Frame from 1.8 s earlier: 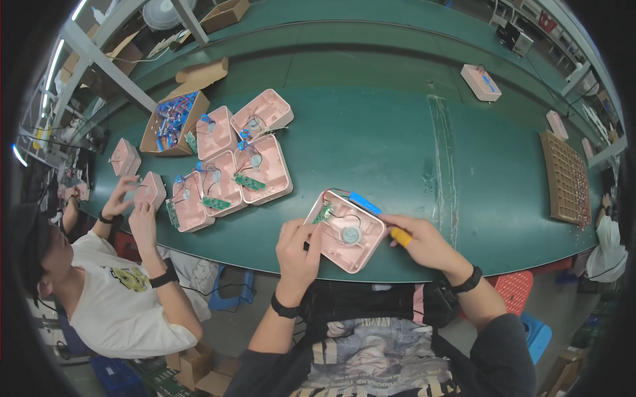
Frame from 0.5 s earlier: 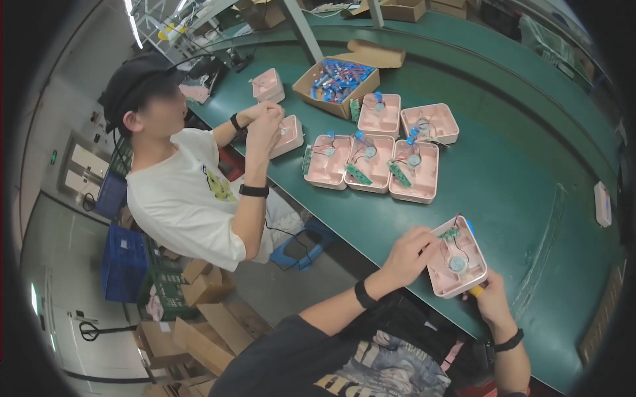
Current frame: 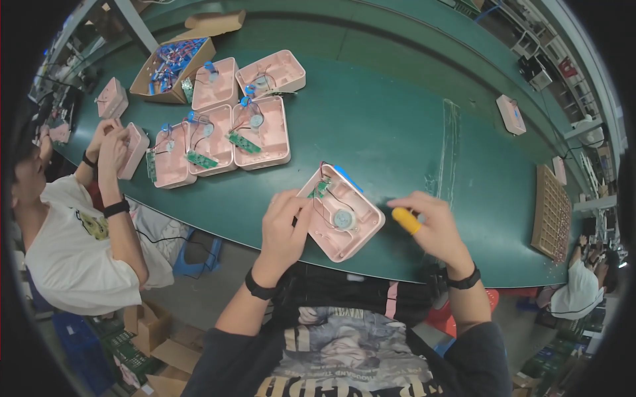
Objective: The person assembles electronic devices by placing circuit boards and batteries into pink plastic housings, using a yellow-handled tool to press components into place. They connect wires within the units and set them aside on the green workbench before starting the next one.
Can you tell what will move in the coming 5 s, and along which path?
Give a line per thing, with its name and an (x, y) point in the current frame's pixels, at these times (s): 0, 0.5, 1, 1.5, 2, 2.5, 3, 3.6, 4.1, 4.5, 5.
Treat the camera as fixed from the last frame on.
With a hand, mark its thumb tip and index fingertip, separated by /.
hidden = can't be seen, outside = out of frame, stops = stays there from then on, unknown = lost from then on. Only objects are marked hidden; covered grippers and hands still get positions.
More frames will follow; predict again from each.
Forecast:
pink plastic housing: (340, 213) (341, 225) (340, 224) (340, 225) (340, 223) (340, 223) (341, 220) (394, 125) (407, 66) (425, 78) (425, 78)
pink plastic housing: (260, 132) (260, 132) (260, 132) (260, 132) (260, 132) (260, 132) (260, 132) (260, 132) (304, 190) (308, 188) (319, 181)
blue battery: (348, 179) (348, 176) (356, 210) (354, 210) (353, 208) (353, 212) (355, 214) (410, 130) (421, 71) (436, 86) (436, 86)
blue battery: (245, 101) (245, 101) (245, 101) (245, 101) (245, 101) (245, 101) (245, 101) (245, 101) (322, 173) (325, 169) (339, 163)
green circuit board: (243, 143) (243, 143) (243, 143) (243, 143) (243, 143) (243, 143) (243, 143) (243, 143) (282, 181) (286, 180) (299, 173)
left hand: (308, 207)/(309, 204) (315, 212)/(314, 209) (316, 212)/(315, 208) (319, 212)/(317, 207) (318, 211)/(316, 206) (317, 211)/(315, 206) (318, 210)/(317, 202) (278, 190)/(261, 166) (299, 222)/(290, 198) stops
right hand: (393, 229)/(383, 212) (352, 184)/(338, 165) (355, 221)/(347, 196) (356, 216)/(346, 191) (354, 213)/(346, 196) (349, 215)/(348, 194) (371, 250)/(372, 238) (406, 159)/(411, 152) (415, 92)/(418, 79) (542, 304)/(571, 221) (537, 312)/(563, 254)

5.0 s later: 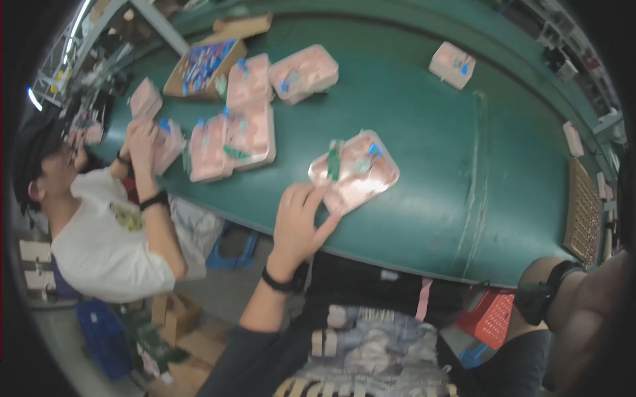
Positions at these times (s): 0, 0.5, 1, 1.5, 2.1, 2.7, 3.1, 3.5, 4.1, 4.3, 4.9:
pink plastic housing: (355, 172) (341, 188) (347, 173) (353, 176) (353, 177) (361, 192) (362, 184) (362, 197) (366, 211) stops
blue battery: (375, 150) (359, 169) (368, 151) (368, 161) (384, 149) (391, 147) stops
green circuit board: (334, 162) (321, 180) (327, 164) (332, 160) (340, 167) (357, 166) (364, 158) (370, 144) (345, 183) (347, 181) (352, 179)
left hand: (337, 217)/(326, 190) (326, 229)/(317, 204) (334, 206)/(323, 180) (331, 174)/(323, 171) (327, 170)/(326, 171) (349, 167)/(345, 157) (344, 190)/(332, 157) (344, 193)/(342, 168) (347, 199)/(344, 180) (348, 203)/(346, 191) (355, 199)/(352, 191)
right hand: (581, 316)/(610, 244) (566, 292)/(588, 254) (519, 180)/(518, 130) (378, 167)/(366, 149) (390, 152)/(381, 138) (384, 172)/(378, 161) (395, 167)/(391, 160) (398, 162)/(397, 151) (376, 191)/(371, 181) (382, 193)/(375, 185) (387, 188)/(378, 179)

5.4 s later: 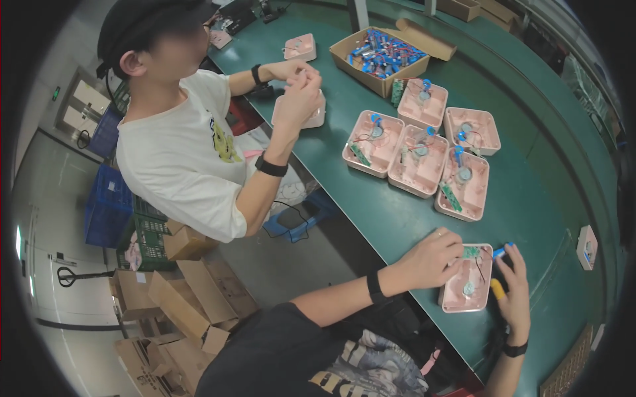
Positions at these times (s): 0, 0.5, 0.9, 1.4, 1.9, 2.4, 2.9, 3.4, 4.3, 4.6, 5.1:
pink plastic housing: (466, 278) (461, 271) (456, 261) (457, 270) (455, 265) (456, 273) (457, 265) (467, 271) (460, 264) (458, 258) (461, 265)
blue battery: (502, 251) (493, 260) (501, 257) (502, 260) (496, 277) (502, 261) (501, 248) (500, 255) (504, 249) (500, 235) (500, 235)
green circuit board: (470, 252) (464, 246) (459, 238) (460, 245) (457, 239) (456, 245) (454, 238) (463, 245) (453, 237) (453, 230) (460, 235)
left hand: (456, 263)/(455, 256) (451, 255)/(447, 249) (448, 248)/(441, 241) (450, 254)/(445, 246) (445, 248)/(442, 243) (442, 255)/(442, 251) (441, 249)/(442, 245) (449, 258)/(448, 253) (442, 249)/(443, 245) stops
right hand: (496, 277)/(500, 254) (493, 267)/(493, 252) (495, 252)/(489, 245) (499, 256)/(488, 248) (493, 252)/(482, 250) (489, 264)/(490, 251) (465, 283)/(472, 263) (473, 289)/(482, 266) (481, 283)/(487, 261) (486, 283)/(481, 258) (472, 283)/(462, 256)

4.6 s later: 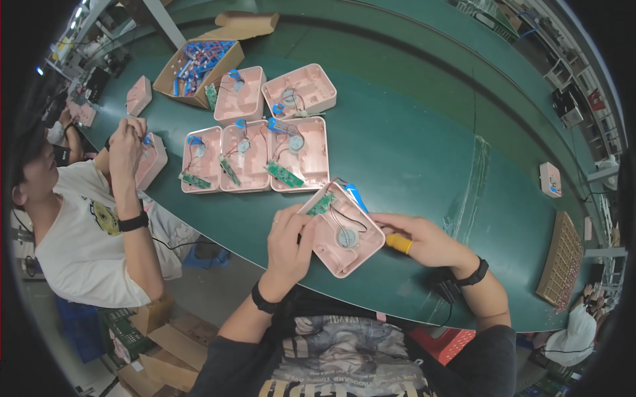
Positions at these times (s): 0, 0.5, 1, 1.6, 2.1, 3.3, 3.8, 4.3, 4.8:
pink plastic housing: (341, 229) (347, 236) (341, 235) (343, 232) (344, 234) (340, 232) (343, 262) (348, 259) (332, 250)
blue battery: (356, 198) (356, 198) (356, 198) (356, 198) (356, 198) hidden (334, 212) (388, 205) (349, 250)
green circuit board: (320, 205) (332, 207) (324, 206) (317, 205) (317, 206) (325, 203) (344, 230) (354, 222) (324, 219)
left hand: (312, 224)/(311, 220) (318, 226)/(318, 220) (309, 224)/(310, 220) (308, 224)/(306, 221) (307, 224)/(304, 222) (315, 220)/(312, 218) (330, 242)/(327, 237) (339, 239)/(334, 232) (315, 233)/(310, 228)
right hand: (391, 239)/(372, 217) (373, 246)/(349, 224) (366, 235)/(349, 224) (365, 224)/(348, 226) (362, 242)/(342, 230) (383, 245)/(377, 232) (363, 218)/(348, 199) (381, 210)/(377, 193) (355, 239)/(341, 218)

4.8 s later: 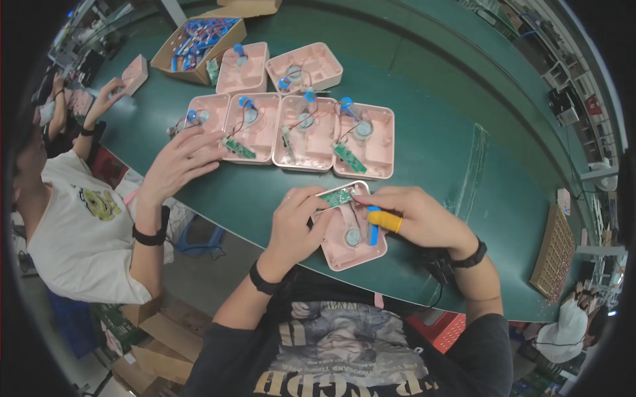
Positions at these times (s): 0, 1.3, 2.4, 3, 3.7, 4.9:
pink plastic housing: (350, 227) (305, 241) (338, 227) (430, 201) (479, 104) (479, 104)
pink plastic housing: (364, 141) (364, 141) (364, 141) (364, 141) (335, 197) (340, 202)
blue battery: (374, 226) (339, 232) (357, 224) (444, 206) (489, 111) (489, 111)
blue battery: (346, 104) (346, 104) (346, 104) (346, 104) (361, 169) hidden
green circuit board: (337, 198) (342, 196) (343, 196) (418, 174) hidden hidden
green circuit board: (349, 157) (349, 157) (349, 157) (349, 157) (308, 183) (339, 186)
left hand: (328, 211)/(322, 206) (335, 212)/(330, 207) (330, 210)/(325, 204) (337, 202)/(332, 174) (311, 196)/(302, 185) (332, 185)/(331, 175)
right hand: (370, 217)/(355, 197) (371, 216)/(365, 196) (367, 255)/(364, 235) (426, 240)/(431, 235) (433, 131)/(433, 117) (362, 195)/(354, 182)

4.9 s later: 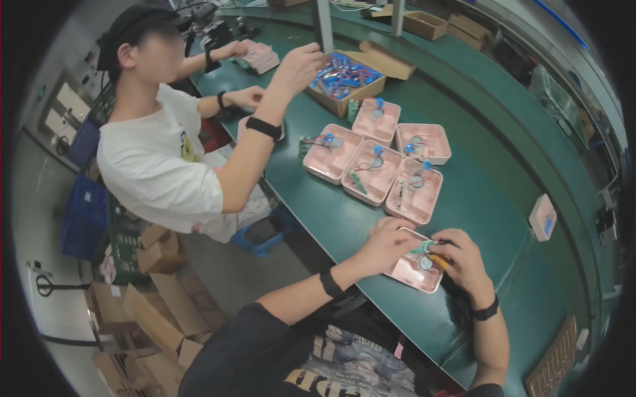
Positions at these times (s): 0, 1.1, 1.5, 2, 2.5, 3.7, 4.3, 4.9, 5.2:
pink plastic housing: (416, 260) (415, 271) (412, 273) (415, 269) (419, 276) (419, 275) (419, 263) (419, 261) (414, 258)
blue battery: hidden (460, 235) (460, 235) (460, 235) (460, 235) hidden (443, 243) (443, 237) (443, 237)
green circuit board: (423, 247) (420, 242) (416, 246) (413, 244) (417, 247) (419, 249) (414, 240) (413, 236) (408, 233)
left hand: (411, 246)/(412, 237) (399, 262)/(407, 234) (396, 264)/(402, 244) (397, 264)/(404, 246) (397, 264)/(400, 257) (398, 261)/(403, 256) (394, 256)/(397, 250) (391, 251)/(395, 246) (391, 249)/(394, 244)
right hand: (432, 261)/(431, 249) (433, 258)/(436, 249) (431, 264)/(432, 255) (425, 264)/(426, 254) (425, 266)/(425, 257) (440, 262)/(436, 248) (430, 267)/(428, 252) (443, 272)/(438, 255) (432, 266)/(421, 249)

